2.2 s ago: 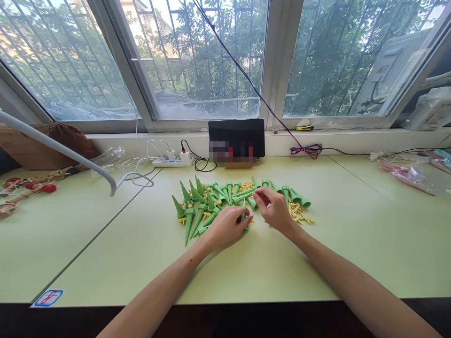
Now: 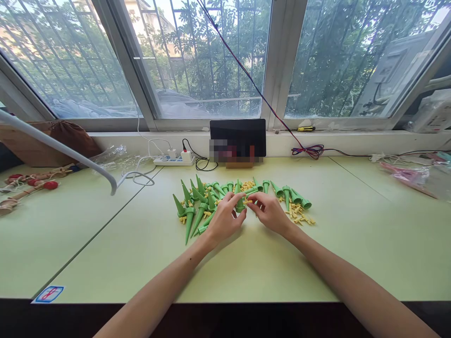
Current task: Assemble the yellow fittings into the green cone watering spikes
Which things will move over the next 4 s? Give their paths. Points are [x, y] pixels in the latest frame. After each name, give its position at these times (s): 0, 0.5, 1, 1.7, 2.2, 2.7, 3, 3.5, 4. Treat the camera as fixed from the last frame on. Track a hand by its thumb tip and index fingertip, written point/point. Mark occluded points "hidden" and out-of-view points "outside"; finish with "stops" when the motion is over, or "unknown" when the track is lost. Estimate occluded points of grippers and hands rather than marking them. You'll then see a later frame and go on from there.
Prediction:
right hand: [248, 203]/[245, 202] [248, 202]/[246, 201] [248, 203]/[248, 207] [248, 200]/[249, 206] [247, 205]/[247, 207] [247, 203]/[251, 212] stops

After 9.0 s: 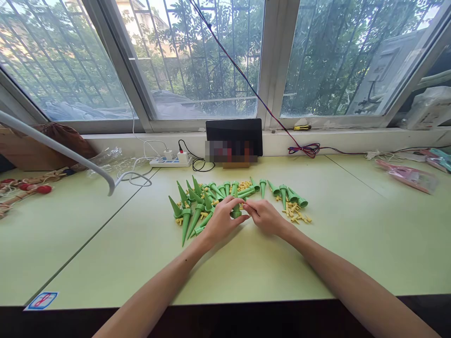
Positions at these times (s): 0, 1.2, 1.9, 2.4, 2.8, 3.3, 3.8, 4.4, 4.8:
green cone watering spike: [236, 211] [235, 211] [236, 211] [236, 211] [236, 211] [235, 210] [233, 207] [231, 204] [228, 200]
left hand: [247, 216]/[247, 206] [246, 213]/[247, 207] [248, 214]/[247, 207] [248, 214]/[245, 207] [247, 215]/[244, 209] [249, 216]/[246, 206] [241, 205]/[247, 196] [236, 207]/[242, 191] [233, 203]/[237, 184]

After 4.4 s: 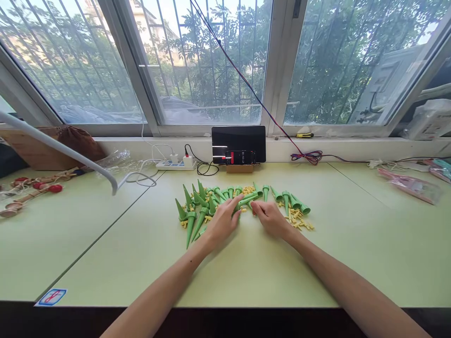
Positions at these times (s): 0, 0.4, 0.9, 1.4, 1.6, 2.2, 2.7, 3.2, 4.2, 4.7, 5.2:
green cone watering spike: [235, 208] [231, 204] [225, 203] hidden hidden hidden hidden hidden hidden hidden hidden
left hand: [239, 211]/[246, 195] [237, 207]/[241, 188] [228, 201]/[234, 191] [222, 195]/[226, 193] [219, 194]/[221, 192] [242, 217]/[248, 219] [240, 217]/[247, 219] [239, 216]/[247, 219] [239, 213]/[247, 214] [241, 211]/[248, 213] [251, 214]/[251, 220]
right hand: [252, 203]/[257, 217] [250, 205]/[255, 220] [249, 206]/[255, 221] [243, 219]/[249, 226] [236, 231]/[227, 225] [240, 231]/[235, 233] [240, 230]/[237, 234] [239, 229]/[234, 229] [238, 231]/[231, 229] [238, 227]/[234, 226] [261, 203]/[262, 211]

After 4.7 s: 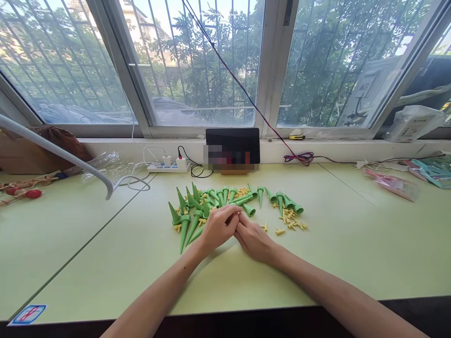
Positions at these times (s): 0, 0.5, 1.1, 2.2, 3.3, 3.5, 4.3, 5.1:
small yellow fitting: hidden hidden hidden hidden hidden hidden [242, 197] [244, 185]
green cone watering spike: [242, 201] [242, 201] [242, 201] [242, 201] [242, 201] [242, 201] [241, 211] [241, 210]
left hand: [236, 213]/[243, 216] [247, 216]/[246, 222] [247, 229]/[249, 225] [247, 232]/[244, 229] [248, 234]/[244, 231] [249, 234]/[244, 233] [249, 234]/[244, 233] [248, 232]/[253, 218]
right hand: [234, 229]/[230, 229] [256, 205]/[257, 213] [258, 203]/[258, 211] [281, 185]/[278, 190] [252, 187]/[249, 187] [245, 181]/[243, 182] [249, 199]/[240, 201] [246, 186]/[240, 186]

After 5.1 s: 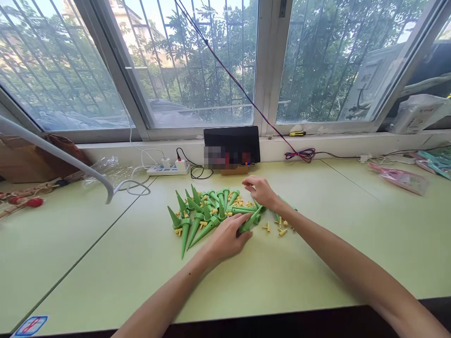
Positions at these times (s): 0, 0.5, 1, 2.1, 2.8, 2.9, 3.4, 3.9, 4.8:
green cone watering spike: [249, 223] [245, 211] [242, 207] [237, 206] [238, 204] [238, 204] [237, 203] [239, 204] [241, 206]
small yellow fitting: [245, 184] [254, 201] [248, 206] [247, 205] [246, 209] stops
left hand: [251, 232]/[255, 218] [252, 221]/[248, 216] [252, 215]/[247, 213] [247, 211]/[242, 214] [246, 208]/[241, 217] [246, 208]/[241, 217] [245, 207]/[238, 217] [246, 210]/[243, 216] [246, 213]/[238, 220]
right hand: [247, 185]/[241, 186] [260, 202]/[252, 203] [253, 208]/[248, 207] [252, 208]/[247, 207] [249, 209]/[250, 212] [249, 209]/[250, 213] [247, 211]/[248, 215] [248, 211]/[246, 209] [248, 210]/[245, 211]

